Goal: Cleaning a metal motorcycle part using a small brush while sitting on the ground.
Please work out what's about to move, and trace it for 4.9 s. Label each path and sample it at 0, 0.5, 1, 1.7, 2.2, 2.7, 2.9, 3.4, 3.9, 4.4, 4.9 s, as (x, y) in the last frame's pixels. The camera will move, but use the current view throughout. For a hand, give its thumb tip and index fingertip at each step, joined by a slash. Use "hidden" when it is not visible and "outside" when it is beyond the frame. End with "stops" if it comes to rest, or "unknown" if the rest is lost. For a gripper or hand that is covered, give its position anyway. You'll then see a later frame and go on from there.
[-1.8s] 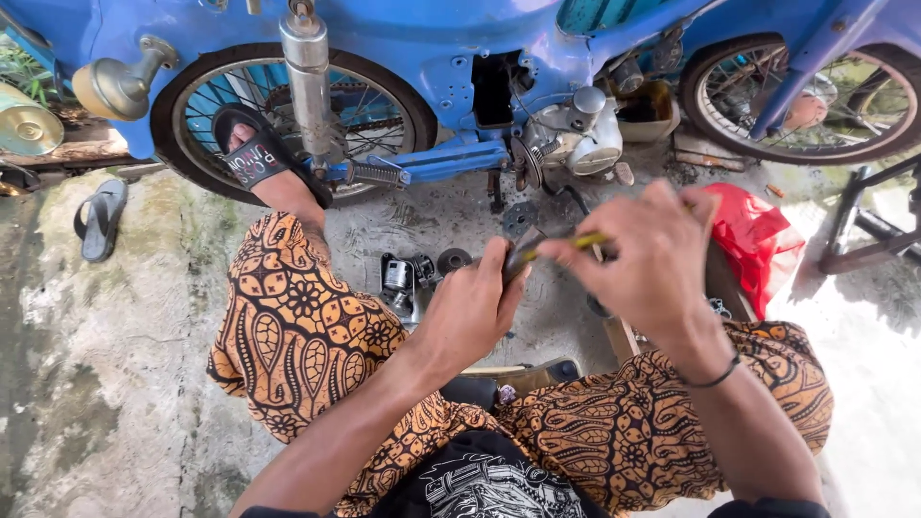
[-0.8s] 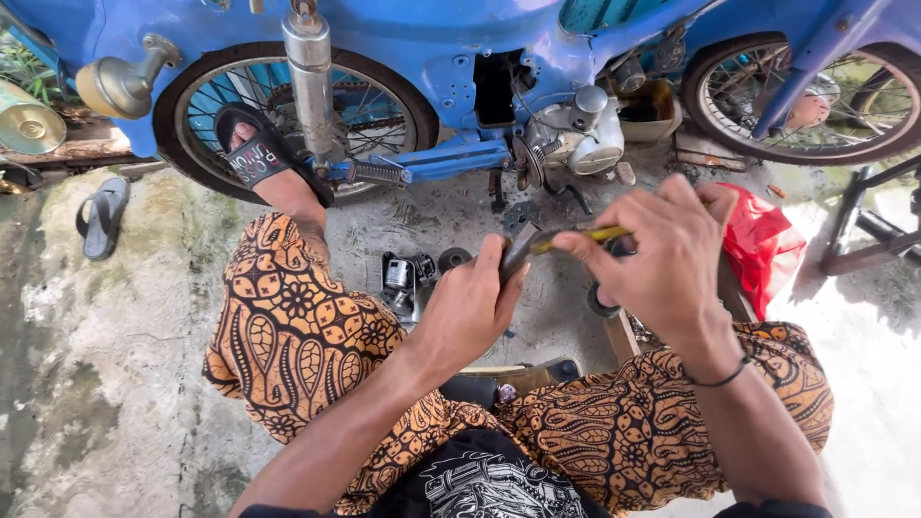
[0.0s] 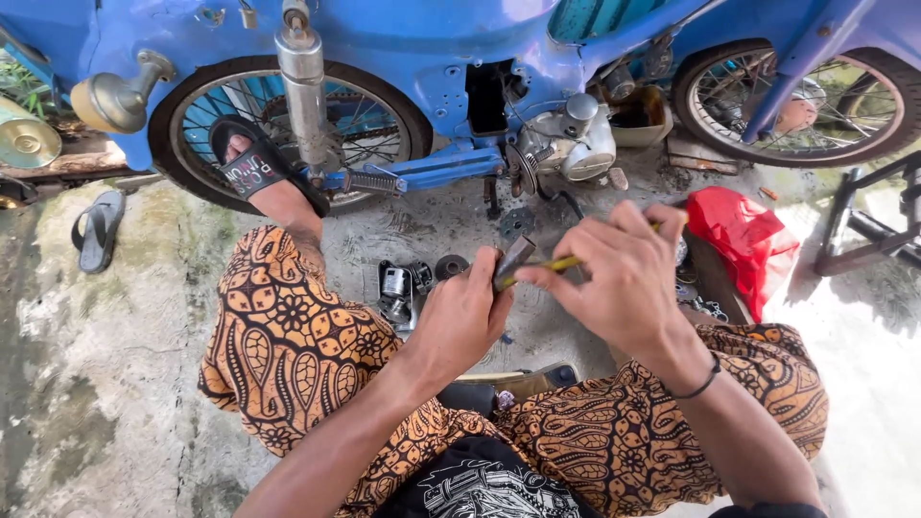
small yellow-handled brush: (573, 260) (574, 262) (578, 263) (577, 264) (579, 265) (601, 242) (585, 260) (594, 254) (602, 249) (597, 252) (586, 264)
left hand: (506, 290)/(500, 276) (505, 290)/(497, 277) (508, 291)/(504, 277) (510, 295)/(505, 280) (512, 292)/(517, 294) (518, 294)/(517, 295) (514, 297)/(517, 296) (523, 296)/(520, 296) (530, 296)/(514, 304) (536, 310)/(546, 278) (534, 310)/(547, 292)
right hand: (521, 280)/(565, 263) (521, 281)/(568, 270) (532, 281)/(575, 267) (522, 282)/(569, 266) (537, 281)/(573, 264) (549, 271)/(592, 257) (545, 278)/(585, 264) (550, 272)/(587, 256) (551, 267)/(598, 256) (552, 269)/(598, 258) (544, 283)/(587, 270)

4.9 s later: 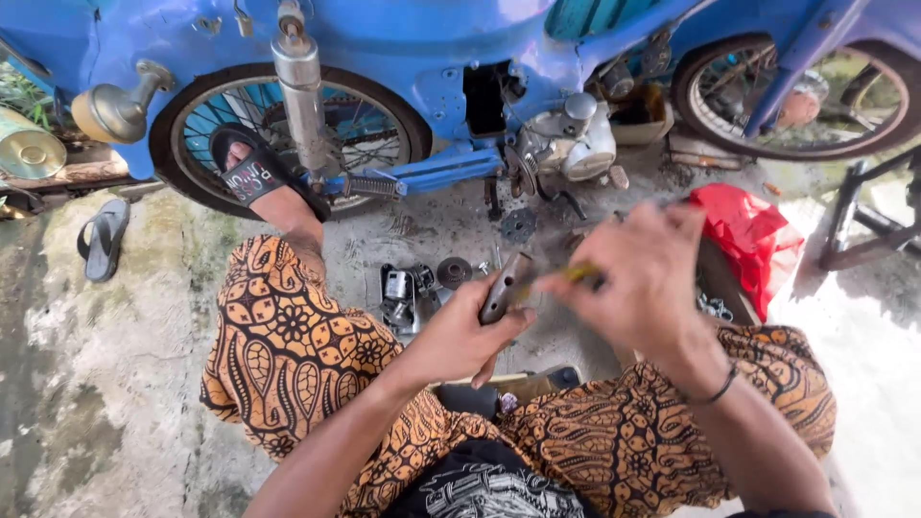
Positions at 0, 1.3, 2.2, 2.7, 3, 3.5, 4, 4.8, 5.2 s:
small yellow-handled brush: (583, 270) (583, 260) (592, 259) (580, 273) (570, 284) (587, 256) (579, 259) (624, 232) (608, 256)
left hand: (531, 317)/(545, 298) (516, 303)/(515, 310) (529, 338)/(500, 329) (525, 339)/(512, 328) (525, 333)/(549, 310) (520, 300)/(515, 308) (517, 294)/(512, 299) (511, 289)/(528, 295) (494, 288)/(527, 306)
right hand: (540, 290)/(584, 276) (539, 275)/(582, 268) (548, 283)/(589, 261) (538, 296)/(584, 279) (526, 304)/(571, 288) (541, 272)/(582, 262) (534, 277)/(575, 264) (580, 232)/(606, 235) (573, 259)/(576, 251)

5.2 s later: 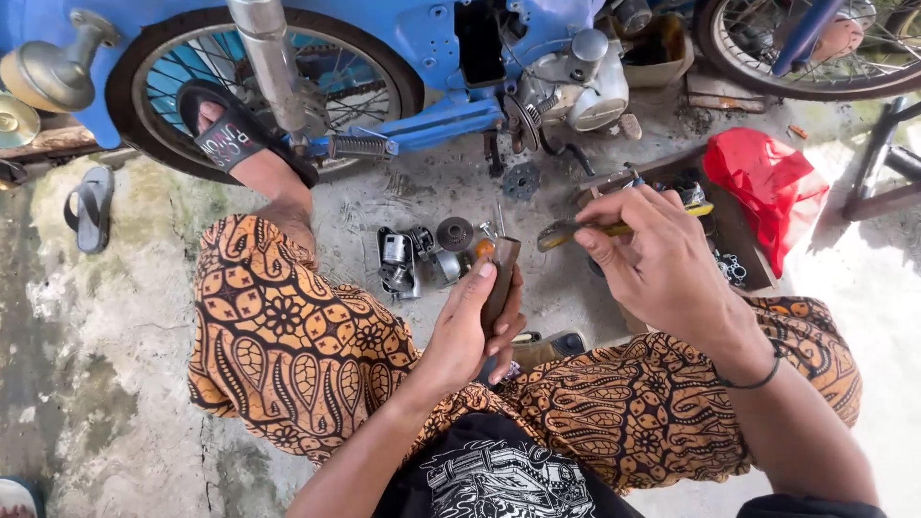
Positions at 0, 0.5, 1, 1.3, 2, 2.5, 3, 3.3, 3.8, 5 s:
metal tube with holes: (499, 281) (505, 230) (505, 182) (490, 161) (495, 155) (497, 156) (514, 182) (505, 171) (511, 182) (493, 239)
small yellow-handled brush: (619, 227) (610, 212) (580, 178) (564, 156) (561, 171) (559, 170) (579, 163) (608, 155) (542, 226) (550, 264)
left hand: (488, 264)/(526, 283) (526, 247)/(526, 252) (521, 195)/(513, 204) (492, 174)/(491, 179) (495, 175)/(494, 173) (499, 175)/(499, 175) (521, 206)/(520, 201) (522, 193)/(511, 198) (514, 208)/(505, 207) (513, 258)/(506, 254)
right hand: (578, 232)/(582, 221) (582, 224)/(590, 190) (548, 187)/(559, 174) (545, 158)/(549, 156) (540, 178)/(548, 187) (531, 169)/(533, 171) (559, 161)/(565, 158) (573, 148)/(582, 127) (518, 214)/(531, 224) (523, 241)/(529, 266)

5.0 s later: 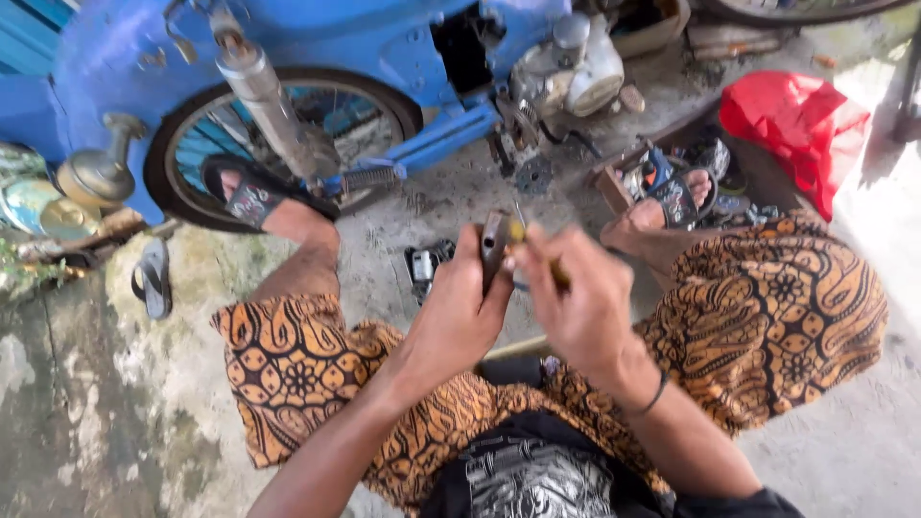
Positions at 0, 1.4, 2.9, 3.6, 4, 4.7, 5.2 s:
metal tube with holes: (492, 250) (489, 259) (470, 247) (471, 256) (477, 260) (468, 252) (474, 257)
small yellow-handled brush: (550, 265) (545, 270) (526, 292) (528, 291) (544, 260) (528, 281) (528, 291)
left hand: (513, 266)/(508, 262) (511, 283)/(503, 262) (490, 280)/(487, 259) (493, 286)/(488, 267) (499, 280)/(494, 265) (498, 276)/(489, 255) (499, 289)/(493, 268)
right hand: (519, 248)/(531, 271) (516, 252)/(520, 264) (498, 284)/(504, 284) (498, 287)/(504, 294) (513, 243)/(519, 251) (489, 267)/(498, 271) (493, 282)/(503, 290)

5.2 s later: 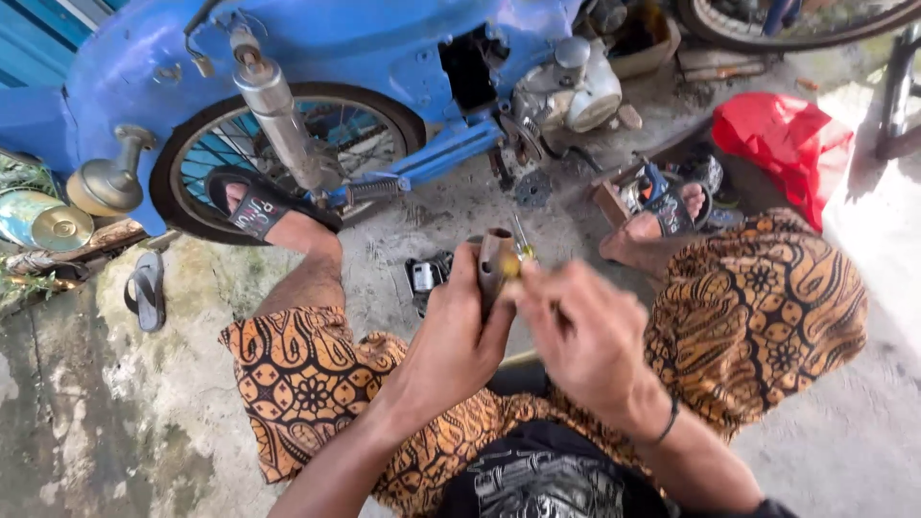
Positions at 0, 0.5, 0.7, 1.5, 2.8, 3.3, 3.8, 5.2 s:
left hand: (518, 299)/(511, 279) (507, 291)/(502, 278) (508, 292)/(502, 283) (505, 295)/(504, 297) (511, 304)/(514, 288) (521, 306)/(517, 282) (508, 299)/(507, 275) (513, 305)/(514, 273)
right hand: (515, 292)/(524, 300) (512, 283)/(514, 286) (523, 267)/(529, 279) (520, 277)/(522, 298) (520, 288)/(529, 299) (529, 278)/(543, 304) (507, 308)/(518, 315) (534, 251)/(541, 262)

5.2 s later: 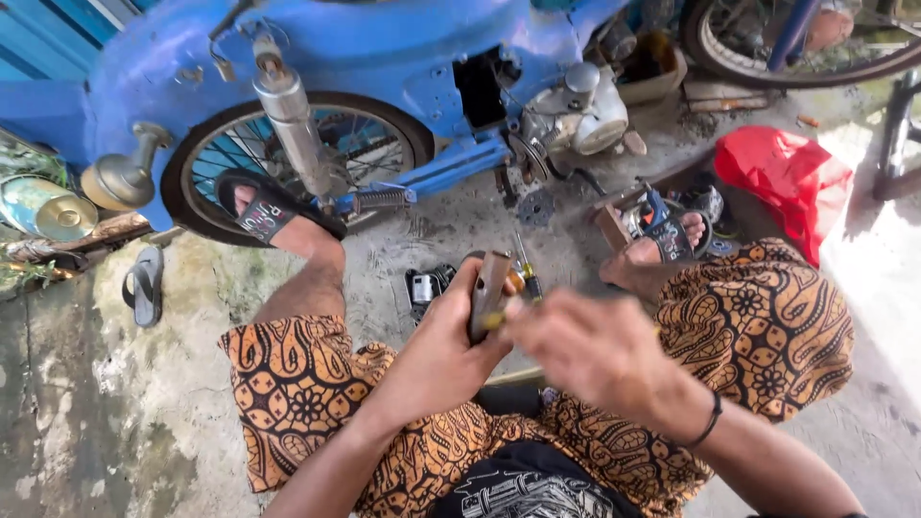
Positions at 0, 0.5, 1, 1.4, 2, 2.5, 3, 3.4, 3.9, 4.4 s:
metal tube with holes: (488, 295) (475, 248) (456, 163) (453, 153) (466, 170) (460, 155) (459, 162) (468, 166) (470, 169) (461, 161)
small yellow-handled brush: (554, 325) (541, 262) (512, 149) (510, 120) (514, 137) stops
left hand: (513, 323)/(516, 292) (495, 266)/(495, 258) (471, 181)/(472, 171) (471, 175)/(471, 163) (480, 196)/(482, 167) (477, 185)/(481, 150) (476, 198)/(480, 157) (487, 189)/(483, 164) (487, 200)/(478, 186) (476, 183)/(472, 170)
right hand: (537, 271)/(544, 283) (518, 233)/(523, 248) (488, 159)/(488, 165) (486, 135)/(482, 139) (491, 148)/(492, 150) (490, 150)/(494, 154) (489, 152)/(485, 151) (493, 165)/(492, 167) (494, 163)/(495, 171) (486, 158)/(491, 168)

